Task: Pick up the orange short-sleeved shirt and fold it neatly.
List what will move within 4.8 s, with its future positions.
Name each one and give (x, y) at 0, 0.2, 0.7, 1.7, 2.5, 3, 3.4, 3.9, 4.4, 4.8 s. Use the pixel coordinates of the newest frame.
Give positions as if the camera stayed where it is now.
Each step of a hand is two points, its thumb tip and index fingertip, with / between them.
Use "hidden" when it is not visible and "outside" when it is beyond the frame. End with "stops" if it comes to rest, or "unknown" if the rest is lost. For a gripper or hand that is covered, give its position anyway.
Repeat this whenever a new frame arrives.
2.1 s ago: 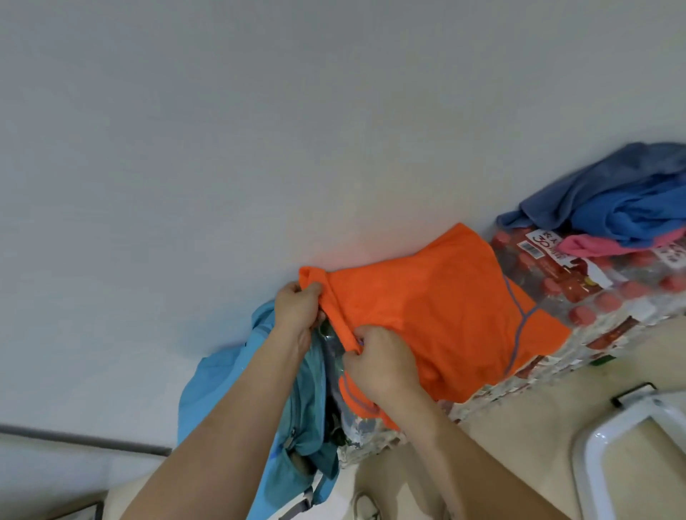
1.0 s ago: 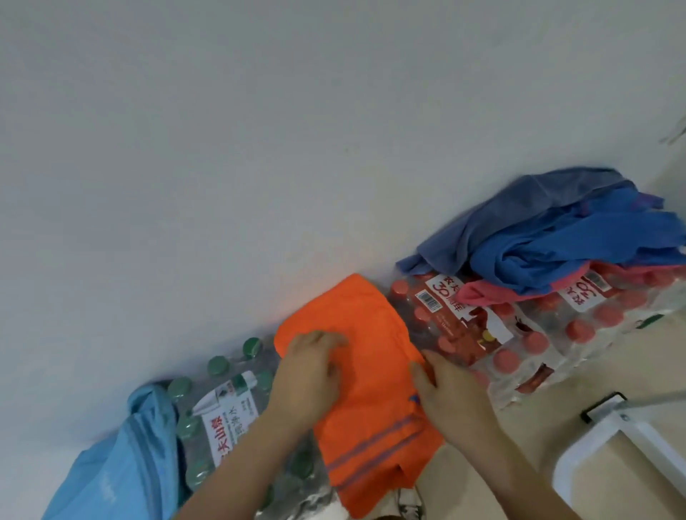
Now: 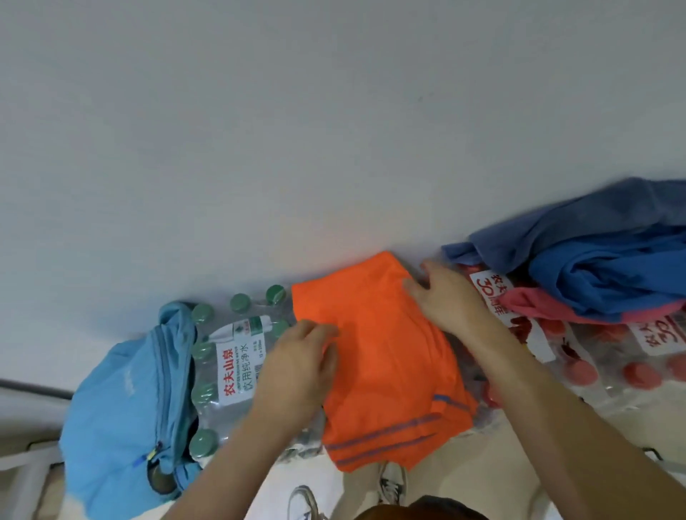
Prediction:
orange short-sleeved shirt: (381, 359) (383, 361) (380, 349) (444, 272) (339, 331) (273, 355) (217, 358) (196, 394) (201, 393) (186, 385)
left hand: (338, 351)/(342, 336) (320, 296)/(322, 277) (318, 284)/(319, 281) (318, 206)/(313, 172) (267, 347)/(250, 289) (198, 375)/(180, 316) (132, 396)/(109, 331) (199, 379)/(198, 291) (154, 371)/(153, 365) (181, 334)/(188, 325)
right hand: (403, 277)/(419, 271) (381, 264)/(399, 267) (379, 267)/(376, 259) (522, 231)/(519, 212) (337, 314)/(342, 280) (284, 337)/(293, 302) (157, 404)/(172, 353) (175, 329)/(166, 323) (200, 375)/(185, 370) (215, 340)/(224, 331)

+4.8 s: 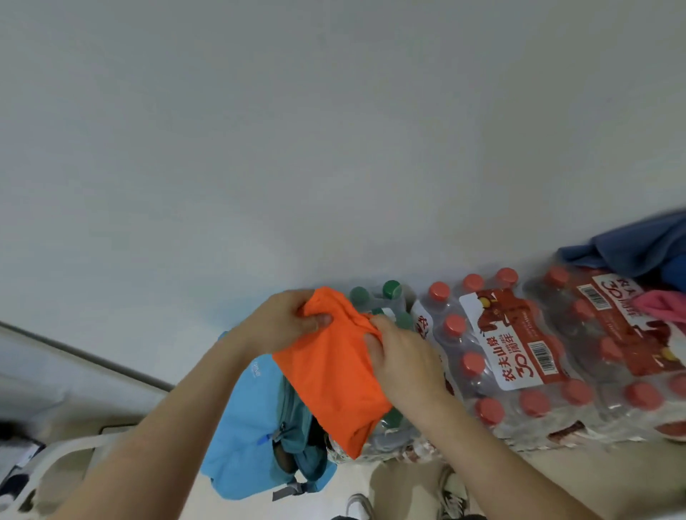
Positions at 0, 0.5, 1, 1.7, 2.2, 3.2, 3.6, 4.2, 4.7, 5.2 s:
orange short-sleeved shirt: (338, 367) (348, 361) (327, 349) (329, 340) (411, 388) (373, 344) (376, 340) (374, 356) (372, 368) (363, 356)
left hand: (329, 320)/(331, 312) (326, 318)/(314, 293) (373, 432)/(378, 388) (351, 405)/(369, 369) (372, 376)/(378, 357) (342, 381)/(345, 373) (322, 420)/(347, 358) (349, 409)/(356, 393) (357, 370)/(359, 352) (349, 353)/(348, 336)
right hand: (368, 325)/(369, 318) (370, 306)/(391, 303) (376, 341)/(358, 324) (381, 394)/(371, 365) (423, 292)/(433, 305) (344, 446)/(335, 358) (382, 404)/(351, 377) (386, 426)/(368, 373) (372, 375)/(374, 366) (388, 341)/(363, 330)

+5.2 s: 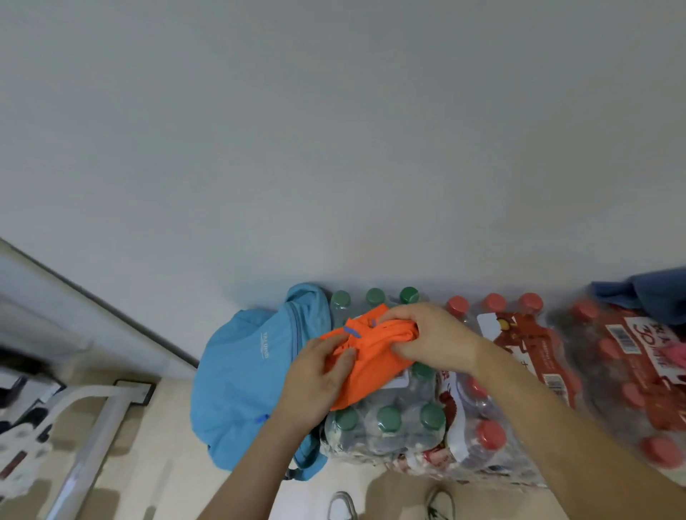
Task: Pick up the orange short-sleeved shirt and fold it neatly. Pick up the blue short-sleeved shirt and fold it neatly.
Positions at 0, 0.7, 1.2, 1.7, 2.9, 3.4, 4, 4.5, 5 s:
orange short-sleeved shirt: (370, 356) (376, 367) (376, 381) (383, 371) (373, 296) stops
gray-blue garment: (648, 294) (648, 294) (648, 294) (648, 294) (648, 294) (648, 294) (648, 294) (648, 294) outside
left hand: (356, 351)/(358, 334) (366, 331)/(357, 343) (376, 343)/(373, 340) (372, 352)/(363, 350) (389, 307)/(385, 280) (437, 299)/(434, 290) outside outside outside
right hand: (396, 346)/(374, 331) (398, 333)/(404, 329) (404, 353)/(377, 334) (406, 346)/(396, 335) (396, 331)/(395, 290) (607, 373)/(592, 340) outside outside outside

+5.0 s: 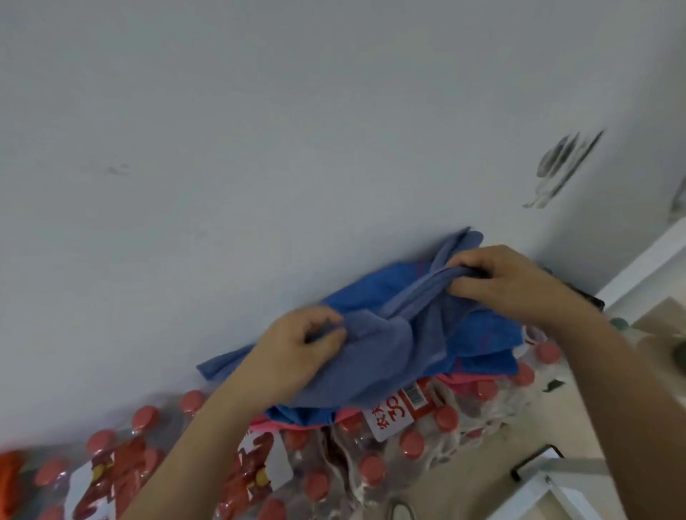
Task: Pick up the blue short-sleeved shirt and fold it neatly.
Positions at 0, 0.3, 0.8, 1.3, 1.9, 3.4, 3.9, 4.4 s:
blue short-sleeved shirt with pink seams: (450, 338) (384, 334) (347, 318) (283, 273) (129, 267) outside outside outside
gray-blue garment: (391, 338) (510, 358) (456, 357) (435, 296) (431, 285) stops
left hand: (348, 328)/(349, 341) (315, 350)/(312, 341) (271, 184)/(291, 199) (187, 113)/(216, 113) outside unknown
right hand: (445, 283)/(438, 289) (497, 331)/(492, 331) (428, 246)/(421, 225) (409, 296)/(415, 308) (270, 217)/(246, 224) (191, 235)/(135, 169) (370, 452)/(350, 430) outside/(243, 488)

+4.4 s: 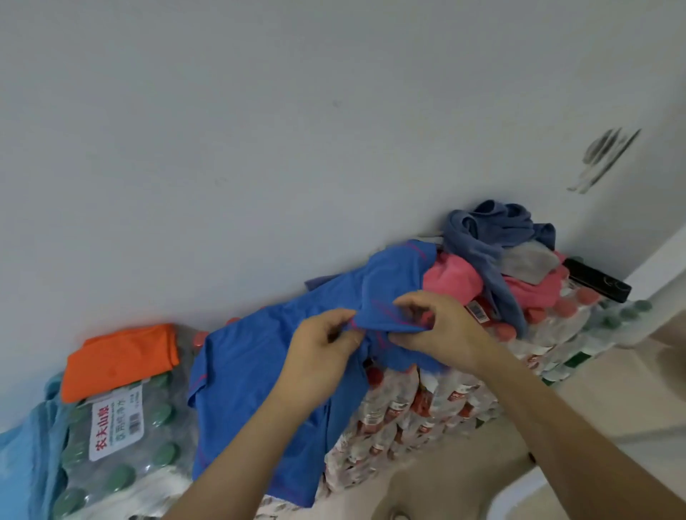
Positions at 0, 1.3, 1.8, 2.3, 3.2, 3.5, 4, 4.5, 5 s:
blue short-sleeved shirt with pink seams: (295, 370) (275, 323) outside outside (307, 366) (305, 366) (296, 366) (297, 367) (316, 345)
left hand: (358, 326)/(373, 325) (276, 263)/(278, 244) outside outside (199, 345)/(206, 318) (186, 340)/(192, 330) (355, 327)/(353, 299) (350, 331)/(347, 293) (432, 276)/(379, 258)
right hand: (389, 337)/(390, 316) (350, 298)/(333, 281) (435, 496)/(368, 348) (535, 285)/(523, 292) (367, 275)/(364, 275) (356, 272)/(355, 274) (382, 251)/(374, 250) (408, 283)/(424, 290) (388, 271)/(370, 263)

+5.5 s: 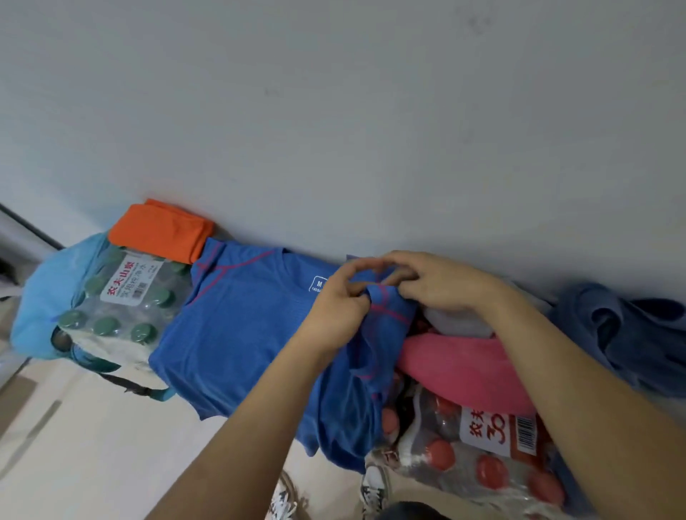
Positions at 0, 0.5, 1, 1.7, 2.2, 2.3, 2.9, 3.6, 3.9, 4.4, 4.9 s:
blue short-sleeved shirt with pink seams: (284, 348) (279, 337) (276, 339) (273, 342) (264, 340) (266, 340) (265, 337) (270, 330) (264, 327) (282, 334) (270, 328)
left hand: (364, 302)/(381, 263) (344, 318)/(335, 273) (362, 344)/(375, 321) (196, 279)/(187, 269) (187, 265)/(182, 271) (197, 274)/(185, 284) (197, 308)/(211, 273) (197, 337)/(239, 300) (185, 282)/(218, 279) (219, 242)/(240, 236) (191, 346)/(199, 325)
right hand: (401, 292)/(372, 280) (361, 286)/(371, 293) (368, 292)/(379, 288) (329, 314)/(345, 296) (201, 283)/(208, 264) (202, 286)/(208, 264) (225, 276)/(223, 265) (243, 262)/(250, 226) (239, 275)/(265, 232) (249, 267)/(265, 231) (212, 336)/(220, 327)

